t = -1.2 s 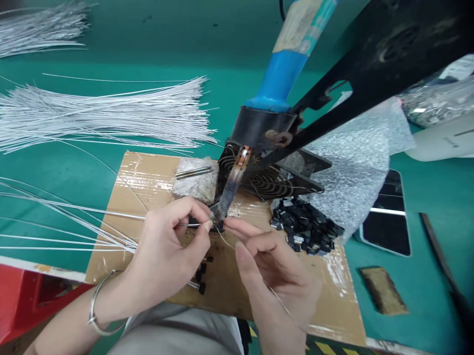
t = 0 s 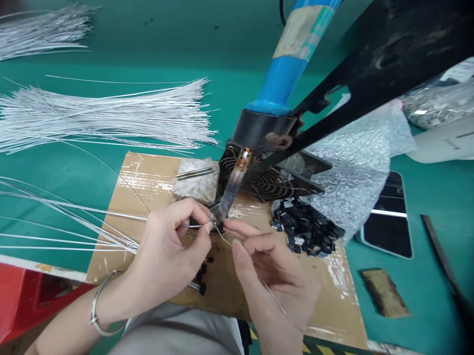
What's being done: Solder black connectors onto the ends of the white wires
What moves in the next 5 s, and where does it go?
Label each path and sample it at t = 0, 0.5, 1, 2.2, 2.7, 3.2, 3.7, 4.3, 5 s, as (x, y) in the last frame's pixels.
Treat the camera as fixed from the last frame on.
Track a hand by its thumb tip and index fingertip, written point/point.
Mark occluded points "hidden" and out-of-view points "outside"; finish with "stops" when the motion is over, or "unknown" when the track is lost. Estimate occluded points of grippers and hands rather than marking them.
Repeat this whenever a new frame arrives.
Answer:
thin silver solder wire: (270, 291) (268, 290) (267, 290) (263, 289) stops
right hand: (232, 243)/(237, 261) (232, 241)/(236, 259) (231, 242)/(235, 257) (232, 241)/(234, 258) (230, 241)/(232, 255) stops

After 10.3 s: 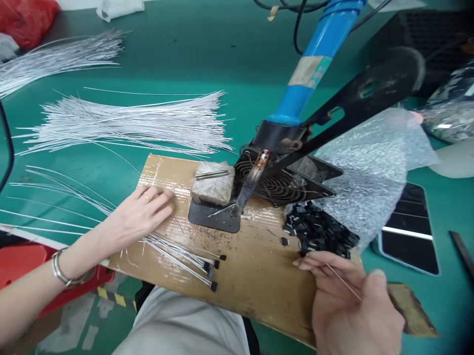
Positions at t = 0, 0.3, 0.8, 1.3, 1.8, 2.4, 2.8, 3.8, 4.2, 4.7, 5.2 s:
thin silver solder wire: (343, 281) (335, 276) (327, 270) (326, 277) (259, 305) (252, 309) (252, 307) (279, 305) (258, 297) (258, 295) (265, 293)
pair of white wires: hidden hidden (111, 150) (93, 174) (120, 220) (127, 216) (127, 216) (142, 212) (136, 218) (142, 223) (141, 223)
left hand: (159, 208)/(172, 210) (155, 176)/(165, 179) (182, 146)/(181, 152) (166, 157)/(161, 161) (183, 246)/(184, 254) (193, 243)/(191, 252) (191, 236)/(192, 245) (205, 247)/(203, 257) (210, 255)/(201, 267) (214, 260)/(214, 276) (216, 245)/(210, 257)
right hand: (374, 269)/(319, 261) (361, 263)/(312, 257) (337, 253)/(305, 254) (338, 261)/(304, 261) (226, 267)/(226, 278) (216, 268)/(214, 281) (215, 267)/(215, 278) (294, 263)/(248, 271) (222, 265)/(223, 286) (228, 265)/(222, 279) (262, 250)/(234, 254)

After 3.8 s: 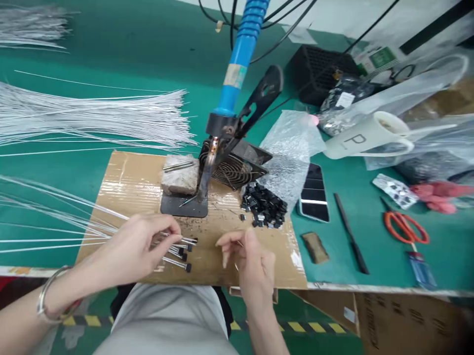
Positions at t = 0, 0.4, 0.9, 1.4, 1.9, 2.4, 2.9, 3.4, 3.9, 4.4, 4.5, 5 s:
thin silver solder wire: (237, 264) (222, 263) (222, 262) (226, 257) (231, 253) (230, 245) (229, 245) (229, 248) (227, 248) (227, 243) stops
pair of white wires: (107, 210) (101, 218) (109, 223) (108, 221) (110, 222) stops
left hand: (176, 233)/(176, 243) (181, 240)/(174, 253) (185, 243)/(186, 257) (185, 229)/(181, 241) (185, 228)/(180, 242) (186, 231)/(182, 246) (186, 229)/(182, 244) (185, 227)/(183, 242) (184, 224)/(181, 237) (185, 229)/(184, 241) stops
right hand: (245, 229)/(214, 246) (192, 246)/(195, 263) (197, 245)/(193, 258) (223, 225)/(202, 234) (196, 232)/(190, 232) (198, 232)/(193, 241) (198, 230)/(191, 236) (197, 228)/(191, 233) (195, 230)/(191, 231) (197, 229)/(193, 235) stops

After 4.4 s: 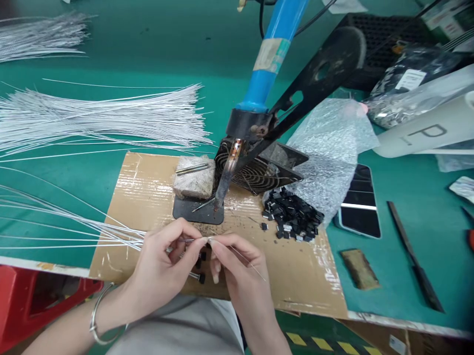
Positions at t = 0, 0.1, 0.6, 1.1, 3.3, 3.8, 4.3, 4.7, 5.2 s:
thin silver solder wire: (250, 262) (250, 262) (248, 259) (251, 268) hidden hidden (293, 260) (300, 266) (313, 273)
pair of white wires: (124, 230) (124, 229) (125, 230) (126, 230) (173, 234) (166, 238) (125, 225) stops
small black connector: (264, 226) (264, 226) (264, 226) (264, 226) (264, 226) (264, 226) (263, 230) (261, 232) (258, 234)
left hand: (199, 238)/(198, 251) (199, 239)/(199, 253) (200, 239)/(199, 252) (200, 237)/(198, 252) (191, 237)/(180, 229) (191, 231)/(181, 228) (197, 233)/(195, 241) (197, 232)/(195, 241) (198, 229)/(196, 237)
right hand: (213, 242)/(209, 247) (215, 243)/(212, 250) (215, 243)/(210, 248) (215, 242)/(209, 245) (387, 238)/(365, 235) outside/(405, 258) (261, 227)/(261, 227) (262, 227)/(264, 236) (268, 232)/(269, 235)

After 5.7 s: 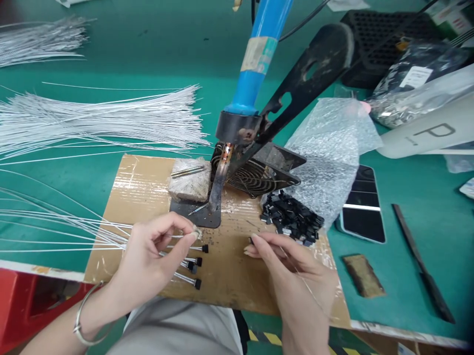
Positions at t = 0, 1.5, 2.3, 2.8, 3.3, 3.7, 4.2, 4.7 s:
thin silver solder wire: (302, 279) (251, 270) (252, 271) (248, 276) (254, 270) stops
pair of white wires: (117, 225) (127, 220) (128, 214) (129, 211) (130, 206) stops
small black connector: (251, 241) (208, 242) (211, 230) (211, 225) (212, 221) stops
left hand: (191, 233)/(190, 241) (199, 236)/(199, 247) (199, 226)/(199, 235) (198, 222)/(201, 232) (199, 217)/(201, 226) (198, 214)/(200, 223) stops
right hand: (253, 235)/(257, 234) (209, 231)/(207, 237) (237, 241)/(235, 258) (224, 241)/(227, 254) (226, 234)/(229, 248) stops

